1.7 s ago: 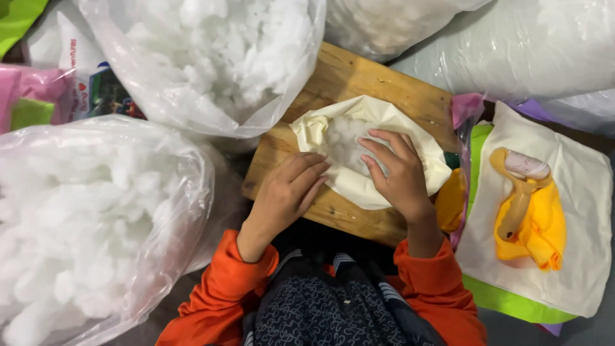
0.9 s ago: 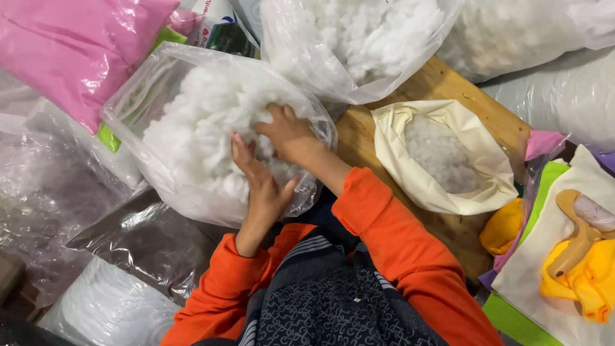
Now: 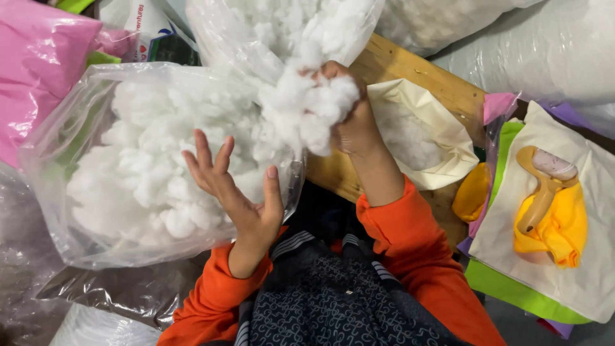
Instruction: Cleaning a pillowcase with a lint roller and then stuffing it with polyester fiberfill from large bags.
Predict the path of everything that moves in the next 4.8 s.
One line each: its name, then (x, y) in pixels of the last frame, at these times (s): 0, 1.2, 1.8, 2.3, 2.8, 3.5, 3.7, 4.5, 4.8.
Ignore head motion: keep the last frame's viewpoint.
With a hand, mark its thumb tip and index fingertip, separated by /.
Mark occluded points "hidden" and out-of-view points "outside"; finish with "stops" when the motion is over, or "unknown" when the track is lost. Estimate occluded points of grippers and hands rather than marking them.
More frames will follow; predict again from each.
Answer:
cream pillowcase: (413, 136) (413, 136) (413, 136) (413, 136) (413, 136) (398, 145) (418, 131) (424, 123) (424, 123)
clump of white fiberfill: (306, 109) (511, 63) (471, 100) (443, 116) (477, 87) (438, 120) (468, 87) stops
left hand: (274, 162)/(232, 137) (404, 125)/(421, 85) (388, 133)/(399, 128) (393, 137)/(391, 131) (408, 122)/(419, 101) (380, 134)/(384, 133) (402, 134)/(414, 114) (383, 118)/(388, 102) (385, 128)/(379, 120)
right hand: (298, 120)/(312, 99) (439, 131)/(469, 114) (429, 140)/(436, 142) (429, 150)/(429, 128) (437, 134)/(442, 129) (430, 157)/(431, 141) (449, 146)/(450, 128) (407, 140)/(402, 134) (402, 141)/(398, 126)

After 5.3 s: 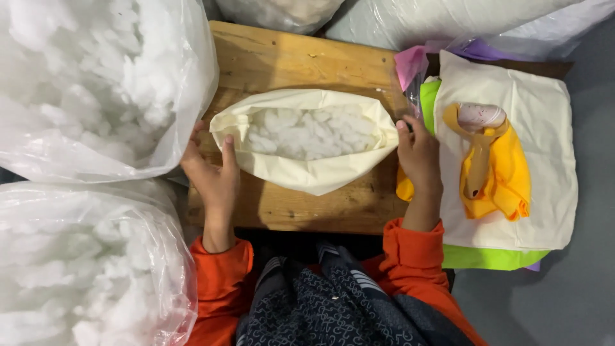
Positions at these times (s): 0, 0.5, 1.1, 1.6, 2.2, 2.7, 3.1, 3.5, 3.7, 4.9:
cream pillowcase: (307, 140) (321, 152) (314, 149) stops
clump of white fiberfill: hidden hidden hidden hidden hidden hidden (116, 274) (119, 299) (108, 312) (300, 153)
left hand: (230, 135)/(203, 121) (245, 135)/(228, 134) (215, 159)/(222, 134) (277, 153)/(278, 144) (299, 194)/(303, 154) (206, 334)/(177, 328) (143, 312)/(55, 302) (136, 314)/(64, 320) (129, 337)/outside (291, 158)/(282, 143)
right hand: (401, 122)/(403, 118) (403, 133)/(400, 120) (414, 146)/(403, 131) (348, 163)/(350, 144) (346, 186)/(343, 168) (154, 307)/(134, 296) (157, 301)/(99, 275) (114, 292)/(82, 294) (103, 331)/(80, 300) (369, 137)/(366, 137)

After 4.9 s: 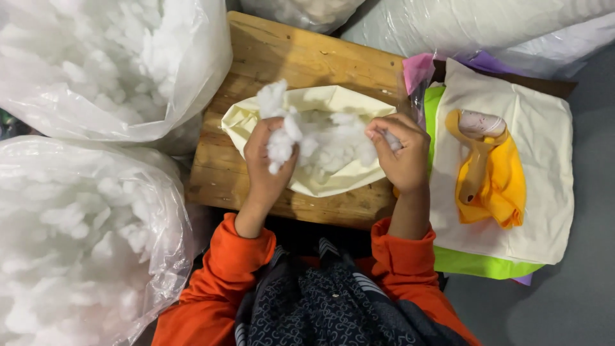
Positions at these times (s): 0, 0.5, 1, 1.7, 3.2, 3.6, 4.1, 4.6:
clump of white fiberfill: (303, 137) (308, 128) (325, 130) (281, 131) (332, 127) (336, 131) (332, 117) (318, 116)
left hand: (294, 141)/(287, 125) (298, 136)/(271, 95) (329, 144)/(322, 125) (258, 133)/(261, 136) (318, 126)/(321, 146) (321, 157)/(325, 138) (304, 162)/(312, 123) (308, 128)/(288, 114)
right hand: (370, 129)/(367, 128) (374, 123)/(365, 113) (332, 166)/(322, 136) (332, 161)/(324, 129) (330, 154)/(326, 157) (350, 142)/(346, 127) (364, 120)/(375, 110) (349, 153)/(340, 146)

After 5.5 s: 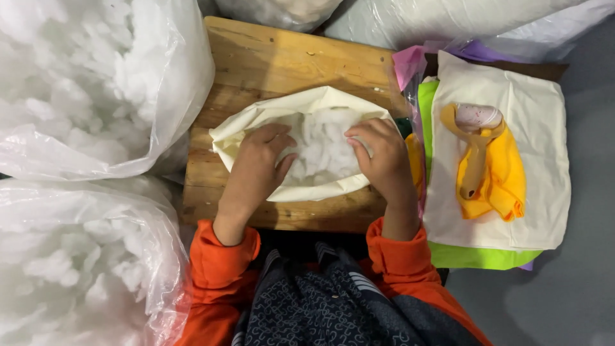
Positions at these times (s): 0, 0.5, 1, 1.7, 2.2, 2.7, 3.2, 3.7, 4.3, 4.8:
left hand: (292, 157)/(293, 146) (311, 152)/(310, 128) (296, 148)/(300, 119) (265, 139)/(260, 132) (214, 136)/(218, 138) (229, 158)/(233, 138) (259, 240)/(254, 227) outside outside outside
right hand: (349, 139)/(345, 136) (333, 134)/(326, 124) (342, 139)/(331, 119) (344, 133)/(344, 130) (430, 132)/(428, 130) (402, 141)/(411, 128) (267, 193)/(260, 187) (112, 335)/outside outside outside/(63, 333)

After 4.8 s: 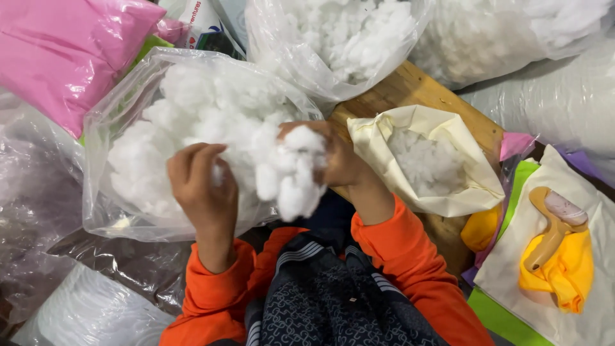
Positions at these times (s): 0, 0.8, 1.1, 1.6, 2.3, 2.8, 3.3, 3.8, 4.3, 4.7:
cream pillowcase: (427, 161) (427, 161) (427, 161) (427, 161) (427, 161) (427, 161) (427, 161) (427, 161) (408, 163) (407, 161)
clump of white fiberfill: (291, 170) (440, 175) (440, 148) (450, 157) (439, 148) (423, 162) (417, 167) (423, 161) hidden hidden
left hand: (213, 158)/(222, 146) (469, 212)/(470, 135) (429, 141)/(437, 129) (464, 169)/(473, 141) (419, 124)/(426, 122) (392, 151)/(402, 139) (399, 173)/(409, 147) (407, 168)/(415, 163) (365, 115)/(365, 117) (364, 139)/(368, 134)
right hand: (297, 175)/(286, 144) (435, 190)/(456, 162) (443, 167)/(451, 167) (449, 170)/(450, 153) (461, 163)/(469, 152) (430, 179)/(445, 151) (426, 187)/(433, 155) (417, 178)/(423, 157) (460, 203)/(461, 196) (457, 186)/(452, 179)

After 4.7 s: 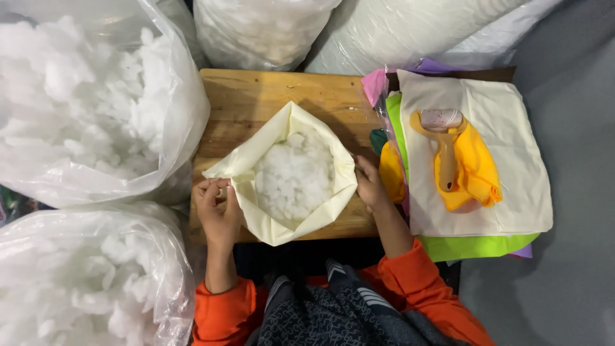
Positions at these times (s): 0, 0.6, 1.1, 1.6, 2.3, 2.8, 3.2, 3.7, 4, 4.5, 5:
cream pillowcase: (290, 175) (298, 185) (312, 153) (311, 177) (308, 145) (302, 153) (306, 153) (303, 155) (303, 157) (303, 160) (305, 150)
left hand: (233, 188)/(233, 182) (250, 190)/(245, 185) (199, 174)/(199, 165) (194, 163)/(201, 129) (207, 212)/(236, 194) (325, 172)/(316, 140) (329, 186)/(333, 158) (348, 186)/(340, 150) (356, 200)/(360, 174) (345, 191)/(328, 158) (328, 191)/(318, 160)
right hand: (351, 162)/(345, 157) (359, 161)/(359, 144) (441, 144)/(460, 119) (424, 136)/(407, 130) (442, 178)/(424, 168) (338, 122)/(355, 94) (383, 139)/(391, 134) (381, 226)/(384, 225) (378, 166)/(386, 156) (305, 113)/(308, 86) (250, 120)/(250, 96)

